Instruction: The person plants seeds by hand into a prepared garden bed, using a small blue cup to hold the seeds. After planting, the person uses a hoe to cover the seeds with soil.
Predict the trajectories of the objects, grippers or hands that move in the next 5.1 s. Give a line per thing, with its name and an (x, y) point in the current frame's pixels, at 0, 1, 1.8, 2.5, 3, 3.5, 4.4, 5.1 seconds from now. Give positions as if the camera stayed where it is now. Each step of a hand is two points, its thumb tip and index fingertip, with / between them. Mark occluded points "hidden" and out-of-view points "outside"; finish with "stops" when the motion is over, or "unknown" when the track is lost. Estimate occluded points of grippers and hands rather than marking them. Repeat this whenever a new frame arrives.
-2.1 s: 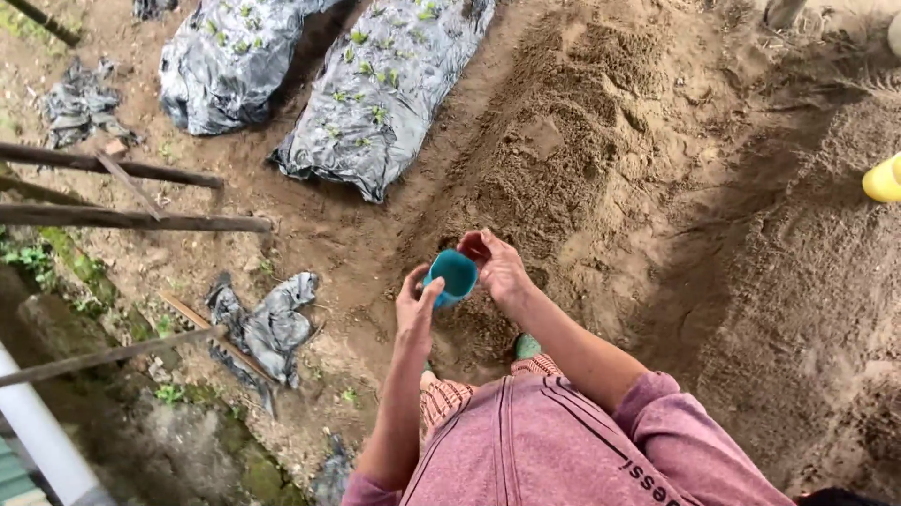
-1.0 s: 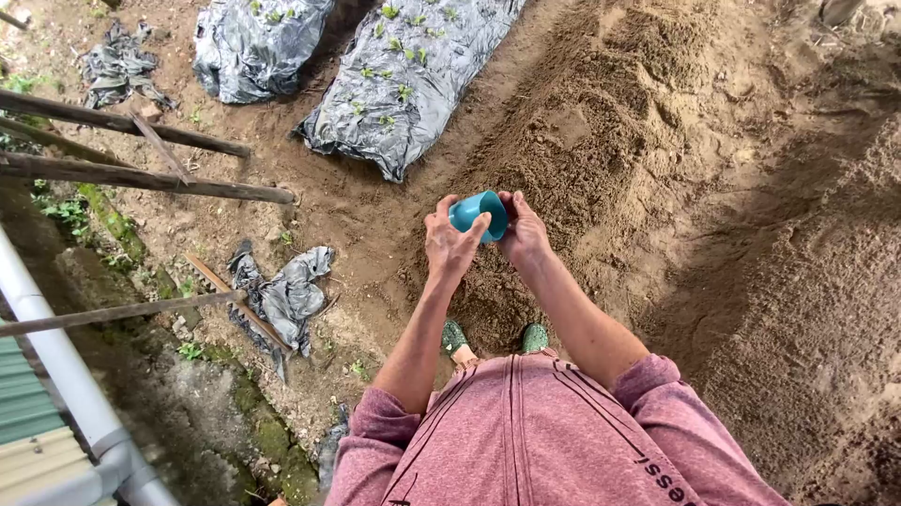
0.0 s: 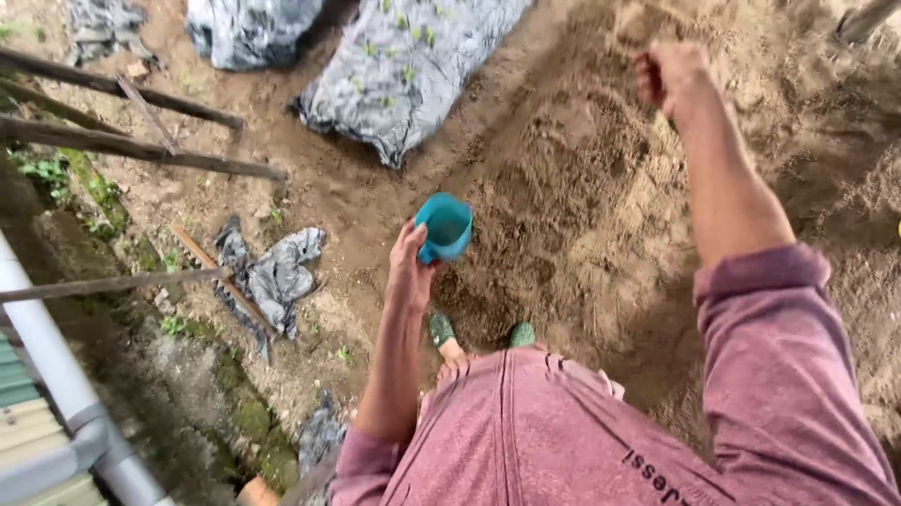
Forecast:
small blue plastic cup: (442, 228) (432, 254) (488, 246) (488, 237) (454, 232) (394, 271) (398, 299) (455, 272)
left hand: (422, 230)/(422, 220) (413, 254)/(412, 242) (495, 243)/(462, 229) (500, 237)/(462, 218) (437, 236)/(428, 222) (375, 276)/(370, 265) (380, 302)/(377, 294) (458, 271)/(430, 259)
right hand: (657, 38)/(653, 40) (543, 216)/(541, 207) (513, 211)/(500, 216) (518, 209)/(505, 212) (530, 155)/(525, 160) (553, 108)/(543, 107) (496, 258)/(490, 241) (483, 240)/(472, 242)

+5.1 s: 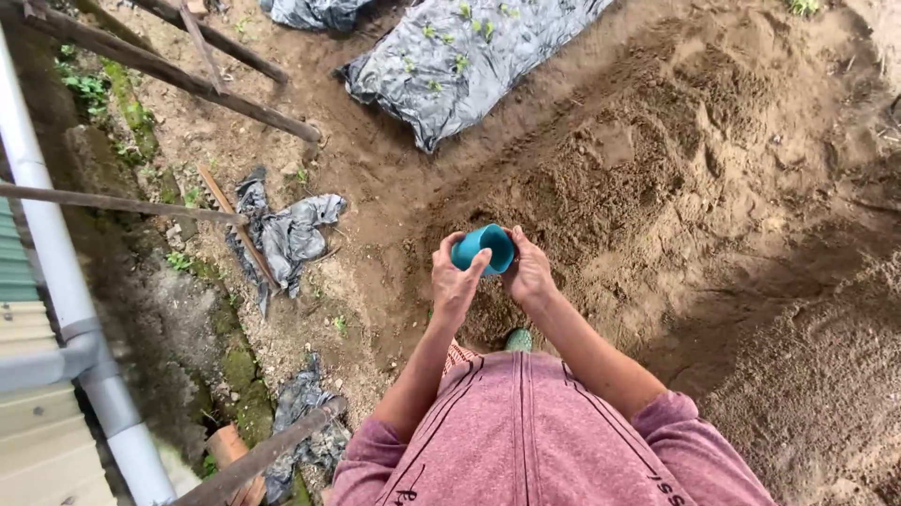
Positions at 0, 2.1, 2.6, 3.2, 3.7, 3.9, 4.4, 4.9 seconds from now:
small blue plastic cup: (483, 250) (434, 247) (450, 227) (576, 212) (653, 184) (704, 168) (826, 67) (843, 5)
left hand: (487, 249)/(460, 234) (414, 248)/(416, 241) (437, 220)/(437, 213) (570, 204)/(553, 200) (663, 174)/(630, 172) (715, 145)/(679, 142) (841, 60)/(793, 59) outside
right hand: (514, 227)/(502, 227) (566, 198)/(568, 199) (513, 215)/(505, 211) (602, 182)/(587, 181) (680, 157)/(665, 155) (731, 126)/(713, 127) (855, 32)/(820, 45) outside/(800, 3)

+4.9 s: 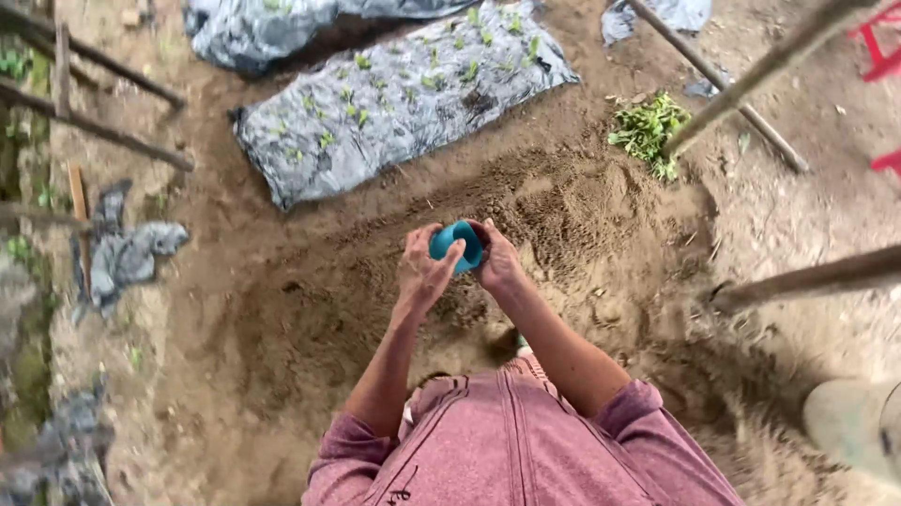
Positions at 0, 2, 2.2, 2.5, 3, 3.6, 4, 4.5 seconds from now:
small blue plastic cup: (458, 246) (383, 275) (379, 283) (391, 276) (410, 289) (419, 303) (456, 292) (430, 320)
left hand: (464, 244)/(443, 229) (364, 287)/(358, 281) (361, 288)/(359, 278) (377, 285)/(373, 275) (398, 290)/(391, 279) (423, 297)/(414, 284) (450, 293)/(443, 277) (417, 325)/(409, 310)
right hand: (486, 220)/(468, 221) (625, 75)/(623, 84) (572, 139)/(569, 128) (477, 218)/(480, 217) (426, 255)/(428, 258) (460, 330)/(442, 312) (483, 324)/(479, 309) (532, 237)/(528, 229)

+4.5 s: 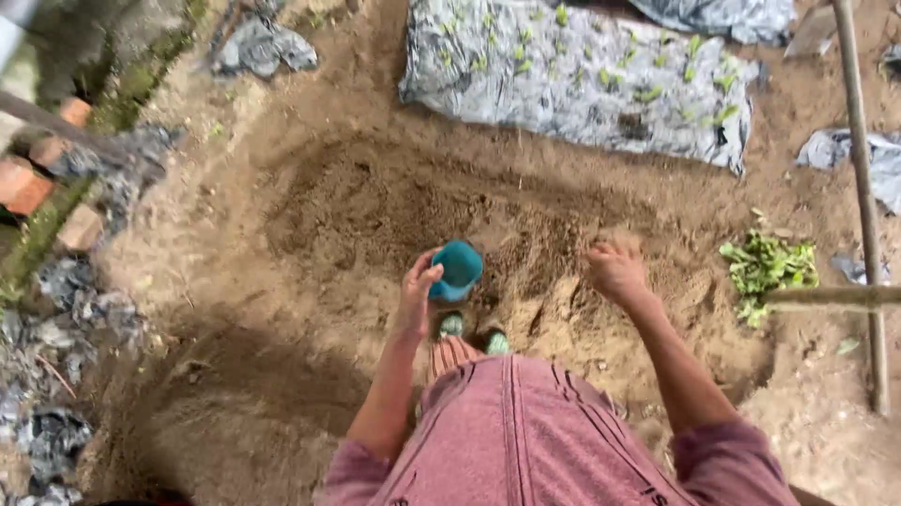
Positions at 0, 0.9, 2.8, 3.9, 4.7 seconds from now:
small blue plastic cup: (453, 270) (397, 276) (80, 182) outside outside
left hand: (441, 265)/(443, 249) (386, 276)/(390, 258) (55, 180)/(67, 172) outside outside
right hand: (590, 272)/(591, 262) (406, 295)/(399, 286) (353, 245)/(350, 248) outside outside

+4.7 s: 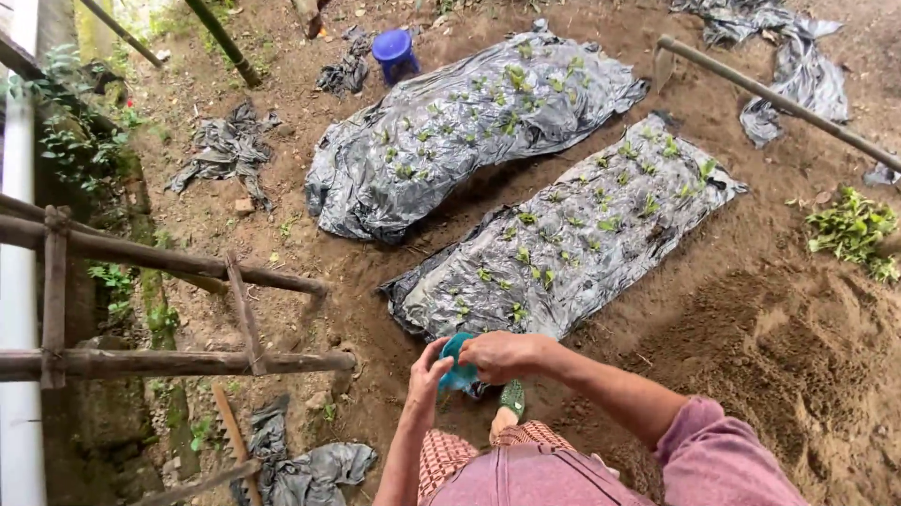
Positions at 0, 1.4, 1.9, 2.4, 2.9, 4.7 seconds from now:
small blue plastic cup: (456, 363) (434, 301) (441, 318) (425, 305) (413, 309) (539, 264)
left hand: (449, 362)/(451, 343) (419, 306)/(420, 290) (435, 316)/(439, 300) (411, 304)/(413, 288) (398, 311)/(399, 296) (526, 264)/(521, 253)
right hand: (477, 374)/(471, 375) (545, 267)/(542, 256) (453, 354)/(455, 344) (472, 272)/(471, 272) (479, 278)/(475, 270) (641, 241)/(644, 235)

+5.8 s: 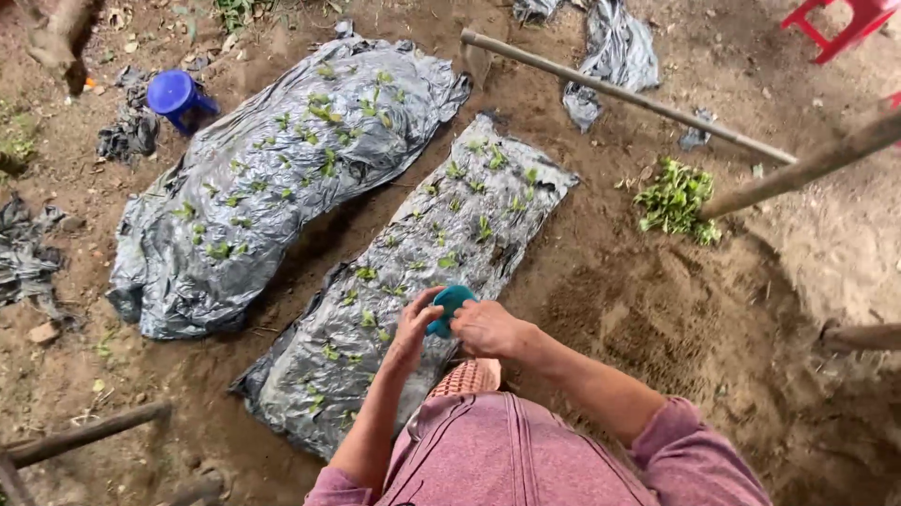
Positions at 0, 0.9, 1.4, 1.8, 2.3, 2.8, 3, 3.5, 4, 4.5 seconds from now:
small blue plastic cup: (449, 309) (462, 240) (456, 217) (486, 213) (506, 200) (484, 188) (468, 200) (468, 223) (464, 259) (369, 362)
left hand: (441, 309)/(446, 289) (450, 236)/(446, 220) (446, 226)/(440, 212) (479, 214)/(472, 198) (507, 199)/(496, 184) (475, 193)/(465, 179) (461, 207)/(452, 198) (462, 228)/(449, 218) (464, 258)/(446, 247) (359, 374)/(344, 364)
right hand: (465, 344)/(468, 339) (544, 183)/(547, 182) (554, 168)/(563, 158) (520, 211)/(502, 191) (521, 242)/(526, 229) (550, 126)/(549, 121) (581, 76)/(573, 72) (509, 183)/(486, 165) (496, 283)/(491, 272) (393, 280)/(397, 287)

